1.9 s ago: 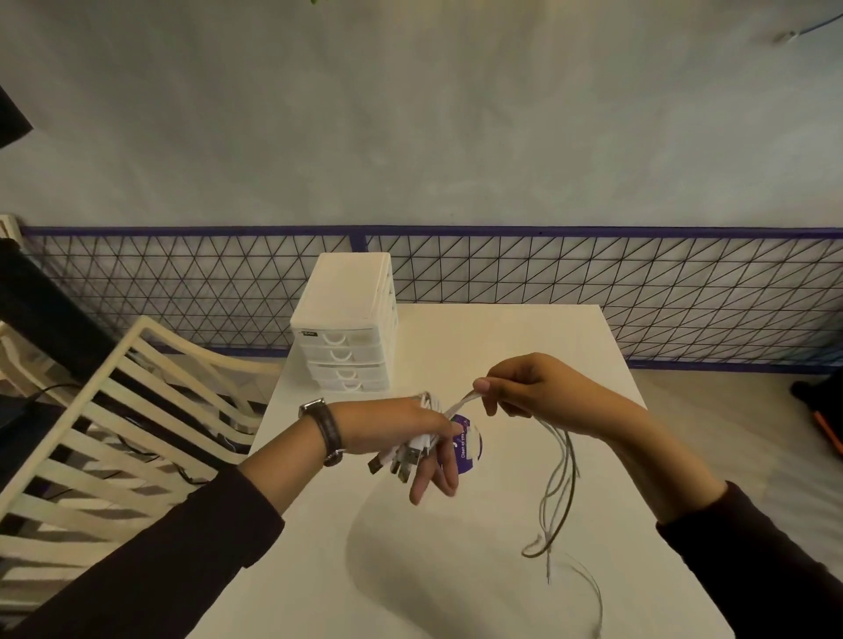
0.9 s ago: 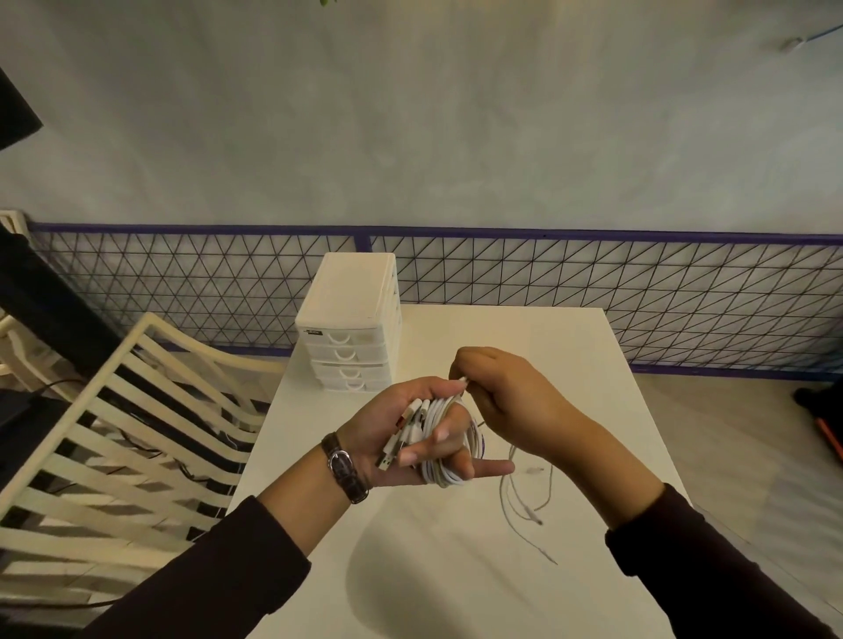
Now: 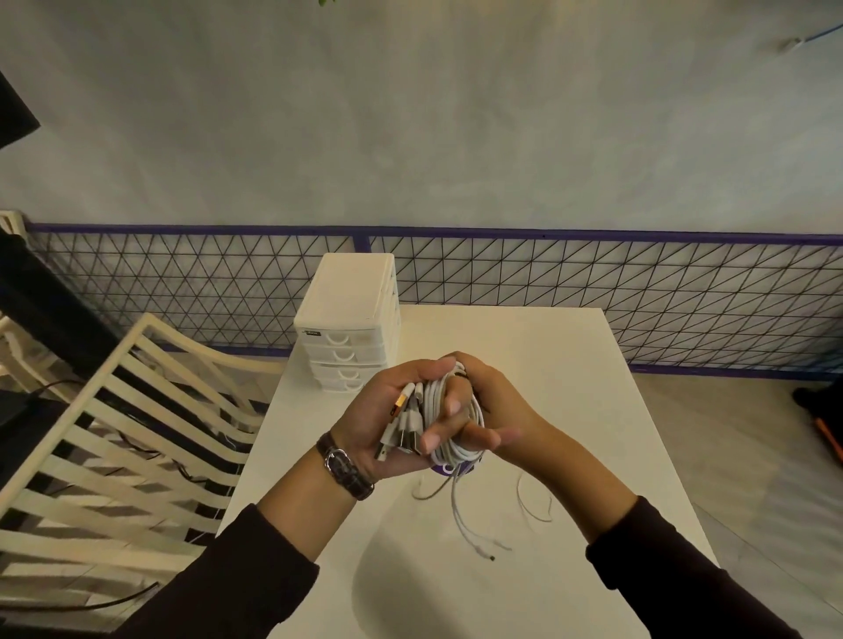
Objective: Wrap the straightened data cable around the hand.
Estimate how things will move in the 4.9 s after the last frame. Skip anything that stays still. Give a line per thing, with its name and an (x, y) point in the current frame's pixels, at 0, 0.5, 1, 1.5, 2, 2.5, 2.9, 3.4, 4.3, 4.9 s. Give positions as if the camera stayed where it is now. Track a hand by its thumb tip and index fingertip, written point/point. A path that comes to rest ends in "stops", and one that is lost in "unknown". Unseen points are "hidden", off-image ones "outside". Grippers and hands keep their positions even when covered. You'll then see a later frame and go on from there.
bundle of white data cables: (437, 419) (428, 390) (422, 375) (428, 362) (441, 394) (426, 430) (432, 464) (431, 401) (404, 372) (448, 395)
left hand: (469, 375)/(488, 420) (470, 384)/(514, 346) (459, 383)/(502, 339) (479, 369)/(505, 311) (480, 440)/(502, 363) (479, 455)/(466, 483) (494, 483)/(498, 533) (459, 384)/(471, 422) (418, 322)/(465, 327) (481, 434)/(532, 387)
right hand: (431, 404)/(426, 389) (436, 421)/(423, 451) (433, 415)/(429, 450) (428, 419)/(424, 459) (458, 436)/(455, 440) (465, 432)/(476, 441) (456, 400)/(433, 384) (447, 371)/(422, 382) (431, 412)/(425, 431) (462, 445)/(457, 447)

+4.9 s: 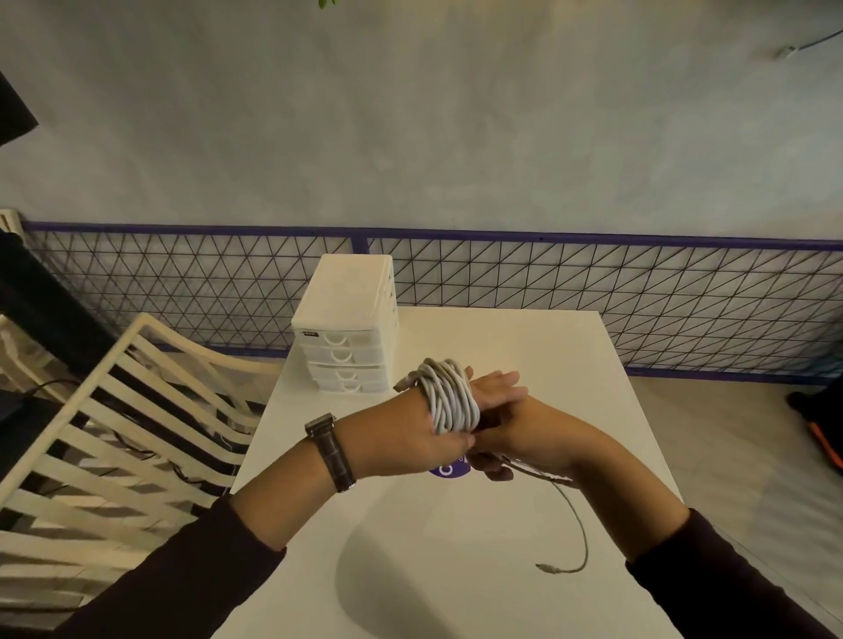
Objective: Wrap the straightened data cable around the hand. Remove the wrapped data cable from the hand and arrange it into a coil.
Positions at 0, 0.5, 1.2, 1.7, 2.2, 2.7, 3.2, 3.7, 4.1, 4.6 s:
bundle of white data cables: (445, 395) (447, 417) (413, 391) (435, 441) (431, 434) (440, 420) (450, 405) (463, 405) (450, 415) (455, 415)
right hand: (459, 445)/(454, 447) (469, 454)/(437, 446) (463, 408)/(463, 444) (451, 391)/(456, 390) (441, 372)/(441, 377) (457, 369)/(457, 367) (464, 365)/(478, 373) (476, 371)/(485, 380) (460, 378)/(469, 384) (467, 382)/(472, 382)

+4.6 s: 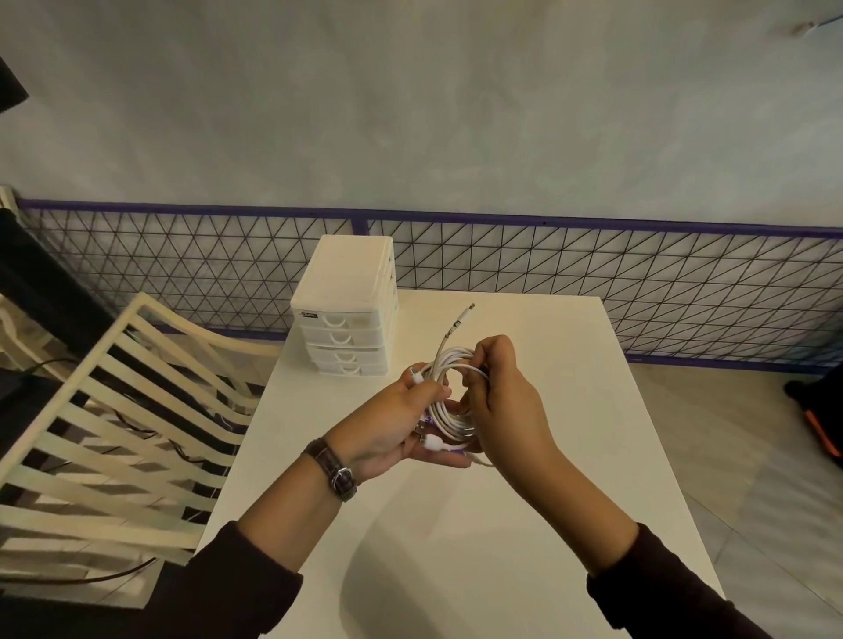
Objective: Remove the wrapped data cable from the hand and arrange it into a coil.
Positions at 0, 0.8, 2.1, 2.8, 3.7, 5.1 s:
bundle of white data cables: (454, 397) (456, 418) (455, 391) (459, 381) (442, 366) (443, 373)
left hand: (453, 391)/(462, 386) (445, 407)/(462, 392) (444, 386)/(450, 377) (451, 371)/(458, 367) (429, 366)/(435, 360) (427, 373)/(432, 349)
right hand: (467, 363)/(472, 363) (509, 316)/(508, 313) (439, 401)/(455, 354) (444, 378)/(461, 345) (464, 385)/(462, 396) (443, 391)/(430, 384)

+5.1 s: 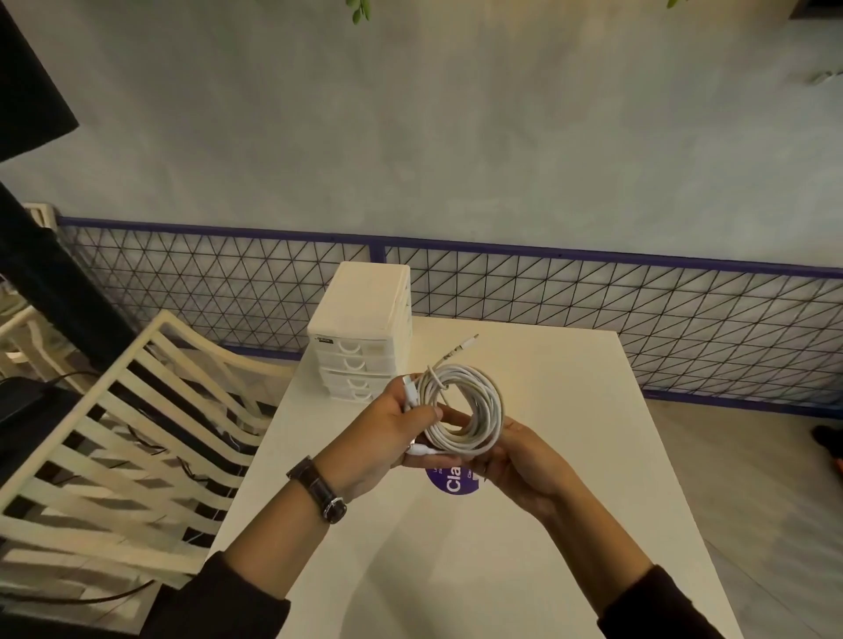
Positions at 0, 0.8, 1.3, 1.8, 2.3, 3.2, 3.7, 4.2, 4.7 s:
bundle of white data cables: (458, 410) (463, 422) (461, 425) (462, 423) (466, 438) (466, 450) (464, 448) stops
left hand: (443, 409)/(448, 384) (457, 422)/(469, 409) (456, 426)/(463, 411) (450, 423)/(451, 409) (460, 427)/(465, 401) (451, 436)/(469, 408) (450, 438)/(462, 407) (448, 433)/(469, 401) (450, 434)/(478, 400)
right hand: (458, 428)/(444, 420) (457, 444)/(456, 433) (464, 435)/(467, 441) (474, 441)/(475, 439) (483, 390)/(471, 363) (485, 434)/(441, 381) (484, 427)/(475, 423) (484, 416)/(482, 409) (486, 415)/(483, 416)

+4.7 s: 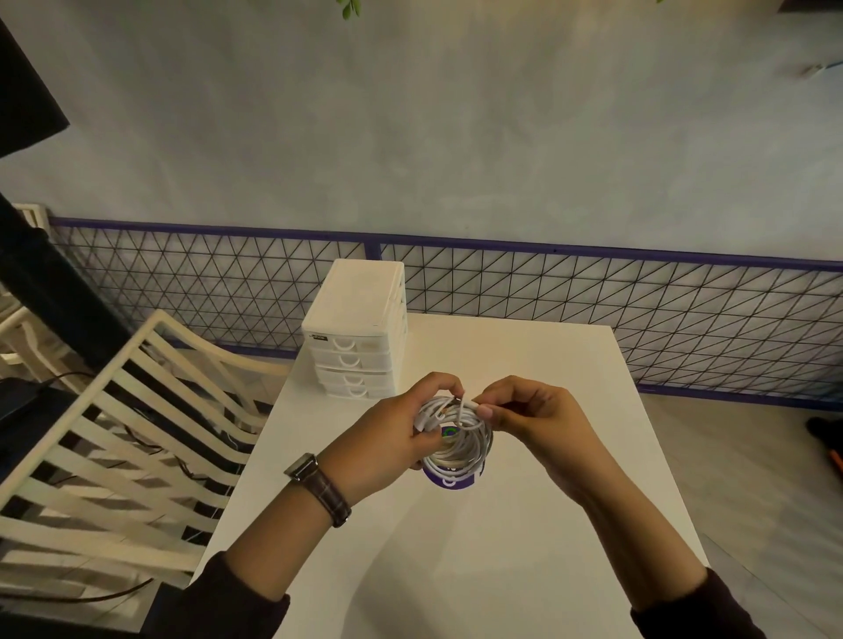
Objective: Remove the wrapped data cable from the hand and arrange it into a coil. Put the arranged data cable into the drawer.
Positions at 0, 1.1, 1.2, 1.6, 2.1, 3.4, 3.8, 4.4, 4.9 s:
bundle of white data cables: (454, 436) (463, 445) (462, 445) (483, 466) (476, 451) (453, 438) (448, 434) stops
left hand: (441, 427)/(468, 393) (451, 435)/(469, 397) (448, 438)/(470, 399) (468, 458)/(488, 434) (468, 452)/(477, 425) (358, 464)/(368, 464) (330, 453)/(341, 450) (336, 309)/(344, 294) (342, 328)/(351, 314)
right hand: (476, 408)/(474, 409) (452, 402)/(448, 393) (447, 405)/(446, 395) (456, 379)/(461, 367) (516, 398)/(484, 412) (451, 437)/(463, 436) (456, 417)/(482, 415) (345, 420)/(351, 400) (338, 441)/(344, 427)

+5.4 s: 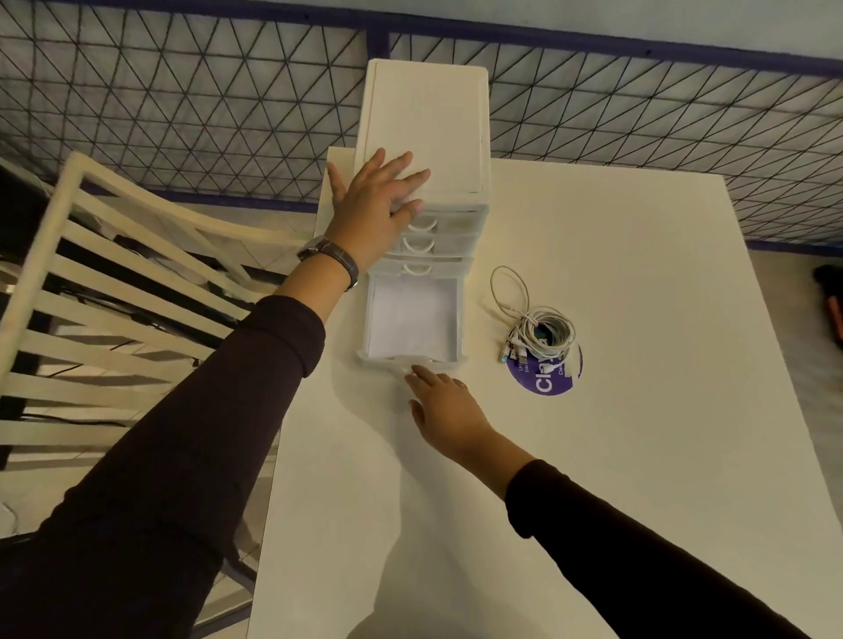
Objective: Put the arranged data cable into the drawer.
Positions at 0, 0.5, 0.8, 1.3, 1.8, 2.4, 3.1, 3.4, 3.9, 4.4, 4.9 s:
bundle of white data cables: (541, 333) (541, 333) (540, 333) (550, 328) (544, 330) (551, 331) (426, 323) (412, 306) stops
left hand: (419, 198)/(425, 171) (504, 298)/(487, 280) (495, 295)/(493, 303) (546, 356)/(568, 337) (559, 376)/(549, 340) (544, 326)/(552, 319) (403, 314)/(421, 314) (403, 313)/(398, 327) (401, 304)/(390, 324) (371, 368)/(360, 348) (379, 360)/(362, 343)
right hand: (414, 399)/(407, 372) (575, 343)/(588, 329) (563, 339)/(581, 332) (565, 337)/(562, 344) (584, 340)/(572, 346) (591, 334)/(574, 333) (445, 320)/(446, 326) (422, 311)/(432, 324) (433, 301)/(442, 310) (440, 188)/(443, 160) (439, 190)/(432, 166)

